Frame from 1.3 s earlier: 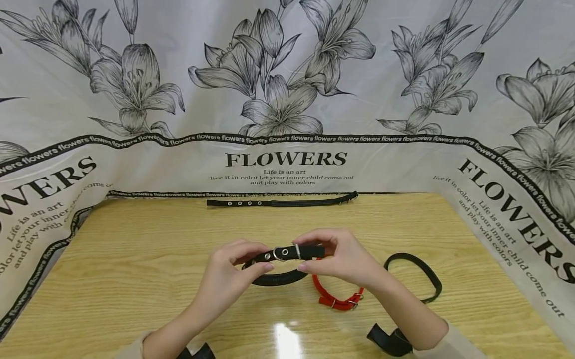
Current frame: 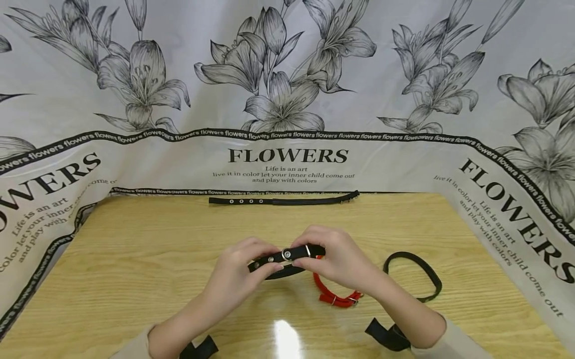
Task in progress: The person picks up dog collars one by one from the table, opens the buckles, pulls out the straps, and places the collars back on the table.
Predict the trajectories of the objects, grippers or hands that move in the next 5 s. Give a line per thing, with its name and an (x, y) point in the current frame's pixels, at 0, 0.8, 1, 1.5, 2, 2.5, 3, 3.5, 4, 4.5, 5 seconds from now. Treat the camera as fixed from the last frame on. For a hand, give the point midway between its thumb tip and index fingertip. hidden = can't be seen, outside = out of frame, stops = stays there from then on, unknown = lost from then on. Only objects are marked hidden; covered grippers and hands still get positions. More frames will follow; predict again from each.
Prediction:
black dog collar: (284, 263) (282, 265) (283, 265) (282, 266) (280, 266) (281, 264) (281, 266) (282, 277) (279, 254) (279, 231) (281, 219)
left hand: (291, 260) (289, 259) (293, 259) (291, 261) (287, 263) (280, 262) (276, 257) (263, 243) (230, 210) (218, 211) (218, 212)
right hand: (300, 256) (300, 254) (298, 256) (297, 257) (299, 257) (307, 253) (313, 249) (325, 239) (347, 220) (364, 201) (373, 202)

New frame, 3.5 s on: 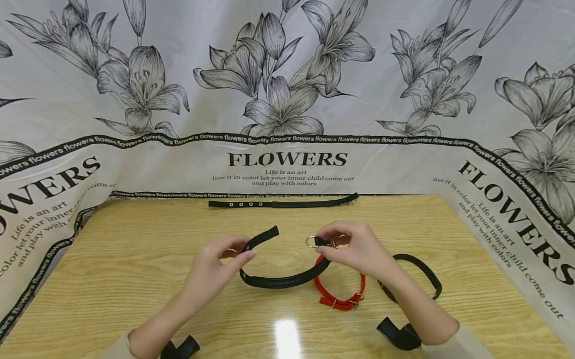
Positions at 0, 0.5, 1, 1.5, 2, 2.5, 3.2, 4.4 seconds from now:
black dog collar: (282, 282) (279, 259) (279, 235) (281, 223) (282, 218) (285, 214) stops
left hand: (263, 248) (230, 215) (218, 215) (218, 216) (219, 212) (224, 208) (224, 208) (213, 207)
right hand: (325, 244) (346, 224) (364, 205) (373, 205) (374, 203) (371, 200) (370, 202) (380, 198)

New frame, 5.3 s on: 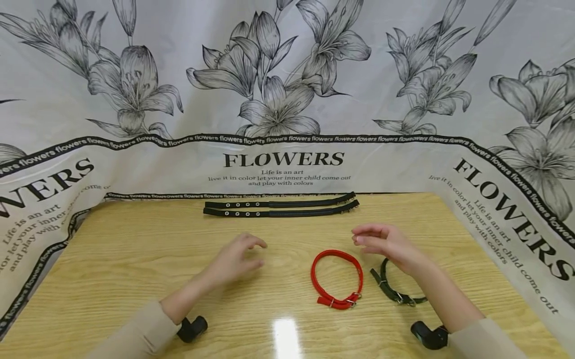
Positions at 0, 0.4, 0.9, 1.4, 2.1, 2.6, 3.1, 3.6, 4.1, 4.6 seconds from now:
red dog collar: (337, 280) (337, 280) (337, 281) (337, 280) (321, 280) (311, 268) (300, 261) (295, 255) stops
left hand: (275, 254) (312, 284) (337, 299) (333, 294) (317, 290) (310, 272) (298, 263) (297, 259) (298, 261) (298, 254)
right hand: (361, 237) (354, 280) (350, 305) (346, 308) (335, 306) (327, 284) (317, 266) (306, 254) (305, 255) (313, 243)

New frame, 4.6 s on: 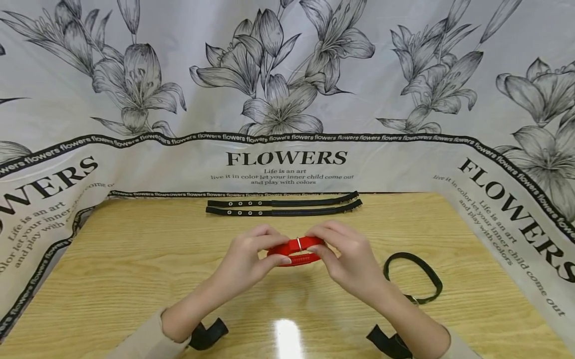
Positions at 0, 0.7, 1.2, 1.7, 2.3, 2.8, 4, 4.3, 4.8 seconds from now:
red dog collar: (296, 251) (300, 255) (303, 256) (300, 257) (299, 258) (297, 261) stops
left hand: (301, 253) (303, 253) (300, 254) (292, 255) (287, 245) (288, 247) (290, 251) (287, 251) (281, 253)
right hand: (315, 243) (326, 241) (327, 231) (324, 249) (332, 251) (329, 251) (324, 252) stops

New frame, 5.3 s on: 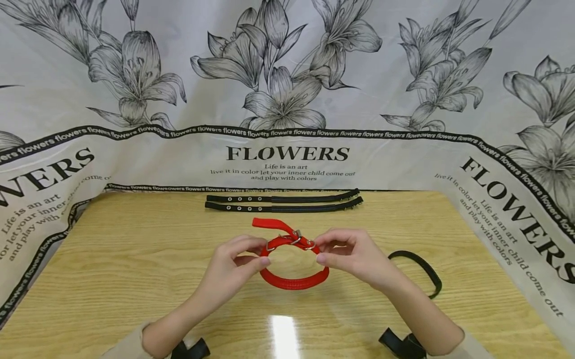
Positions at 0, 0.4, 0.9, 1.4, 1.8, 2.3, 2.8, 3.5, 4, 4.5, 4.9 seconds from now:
red dog collar: (295, 260) (292, 262) (291, 262) (295, 263) (296, 262) (291, 259) (294, 259) (293, 259) (293, 258) (292, 258) (289, 272)
left hand: (281, 253) (272, 251) (272, 251) (279, 253) (279, 254) (272, 251) (278, 251) (271, 248) (267, 246) (265, 244) (253, 235)
right hand: (323, 252) (325, 254) (324, 254) (317, 247) (317, 247) (317, 247) (316, 244) (317, 241) (323, 239) (324, 238) (335, 232)

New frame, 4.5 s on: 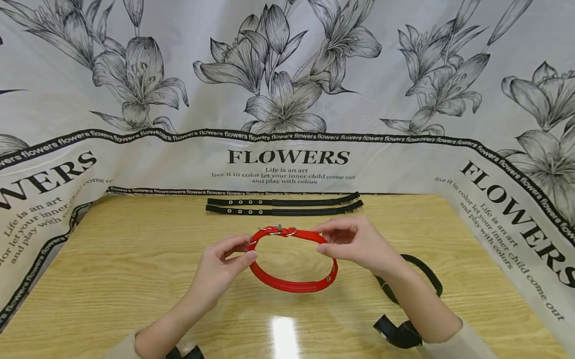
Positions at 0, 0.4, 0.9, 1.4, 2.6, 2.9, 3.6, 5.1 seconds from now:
red dog collar: (293, 260) (289, 275) (284, 264) (288, 237) (282, 221) stops
left hand: (266, 247) (253, 237) (237, 219) (227, 221) (216, 212) (216, 213) (223, 214) (213, 209)
right hand: (325, 241) (335, 235) (351, 214) (363, 208) (372, 211) (364, 210) (365, 211) (394, 209)

